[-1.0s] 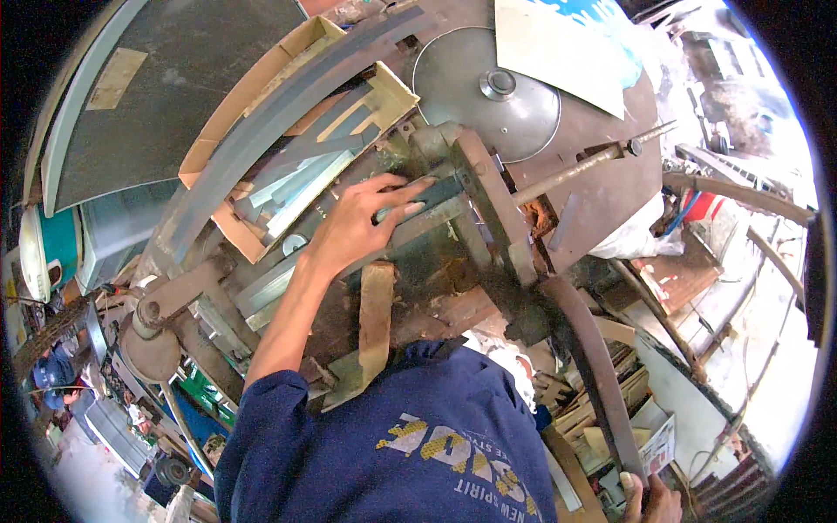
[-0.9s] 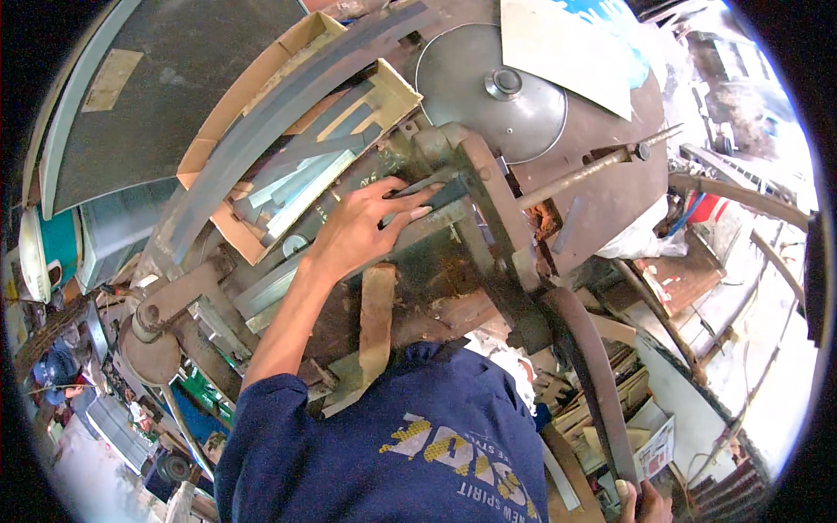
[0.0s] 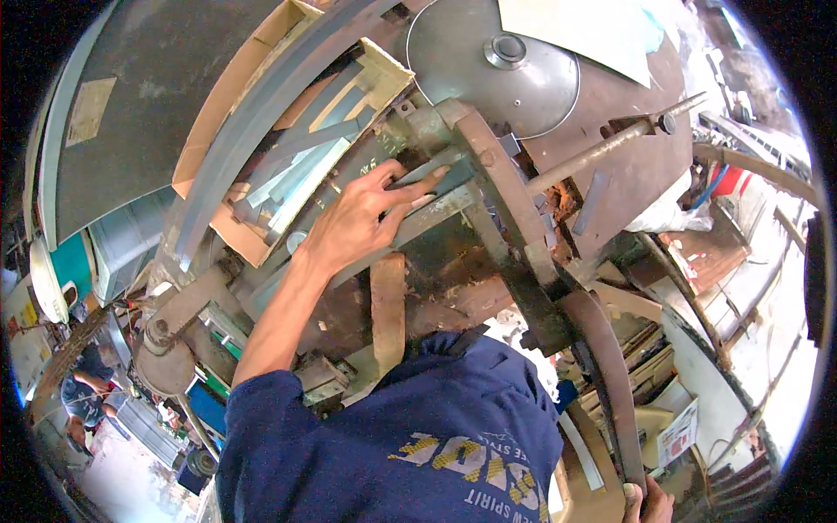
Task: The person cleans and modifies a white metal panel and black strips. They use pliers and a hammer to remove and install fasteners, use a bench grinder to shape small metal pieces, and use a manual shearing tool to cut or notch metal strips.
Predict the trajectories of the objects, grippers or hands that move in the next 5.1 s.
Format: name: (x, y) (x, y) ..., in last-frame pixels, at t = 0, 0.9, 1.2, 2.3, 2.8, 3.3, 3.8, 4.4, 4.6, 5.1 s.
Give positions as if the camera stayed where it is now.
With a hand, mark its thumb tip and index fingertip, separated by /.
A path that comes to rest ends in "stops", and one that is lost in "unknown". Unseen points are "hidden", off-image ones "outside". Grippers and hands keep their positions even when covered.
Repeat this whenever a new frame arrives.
long dark metal strip: (343, 235) (322, 250) (354, 242) (377, 238) (386, 195) (553, 252) (415, 515) outside outside outside
short dark metal piece: (590, 203) (590, 203) (590, 203) (590, 203) (574, 161) (661, 245) (503, 501) outside (318, 514) (283, 493)
rusty shear lever handle: (615, 386) (600, 377) (614, 381) (544, 342) (539, 348) (539, 348) hidden hidden hidden hidden
left hand: (407, 208)/(436, 180) (376, 199)/(372, 184) (395, 202)/(403, 183) (381, 188)/(381, 163) (345, 152)/(339, 134) (626, 247)/(635, 217) (597, 487)/(603, 489) (393, 513)/(395, 512) (388, 512)/(392, 509) (271, 489)/(267, 485)
right hand: (632, 485)/(636, 482) (615, 461)/(615, 462) (632, 489)/(645, 467) (565, 367)/(566, 355) (564, 133)/(590, 122) (667, 257)/(664, 247) (511, 502)/(509, 497) outside (317, 515)/(317, 511) (284, 495)/(285, 490)

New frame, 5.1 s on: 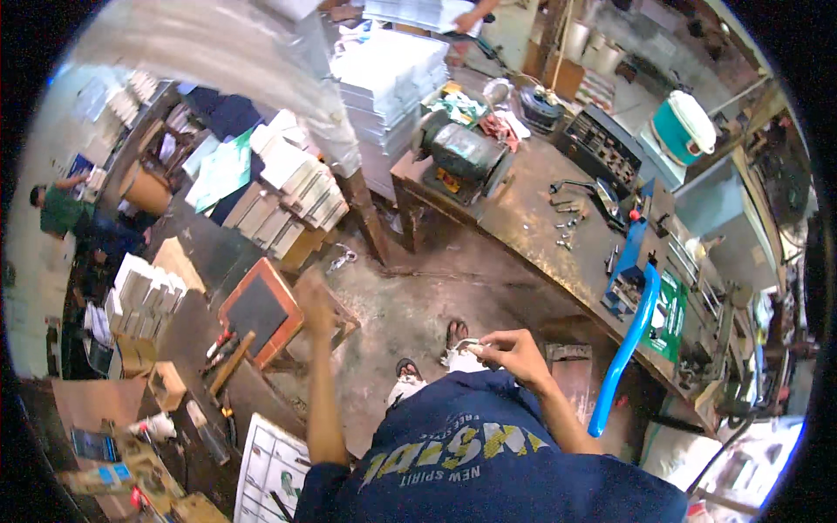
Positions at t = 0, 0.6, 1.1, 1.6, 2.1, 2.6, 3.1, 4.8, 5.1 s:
short dark metal piece: (476, 346) (563, 243) (542, 138) (525, 163) (523, 200) (508, 200) (506, 196) (515, 174) (545, 167)
left hand: (322, 280)/(319, 270) (455, 224)/(453, 219) (515, 169)/(523, 157) (503, 186)/(506, 186) (454, 147)/(446, 190) (451, 148)/(449, 185) (448, 152)/(447, 187) (459, 171)/(450, 199) (487, 222)/(490, 232)
right hand: (479, 350)/(482, 350) (556, 258)/(558, 260) (542, 172)/(558, 145) (512, 195)/(519, 182) (515, 216)/(518, 204) (499, 219)/(503, 206) (497, 218)/(502, 204) (507, 197)/(514, 189) (532, 196)/(536, 196)

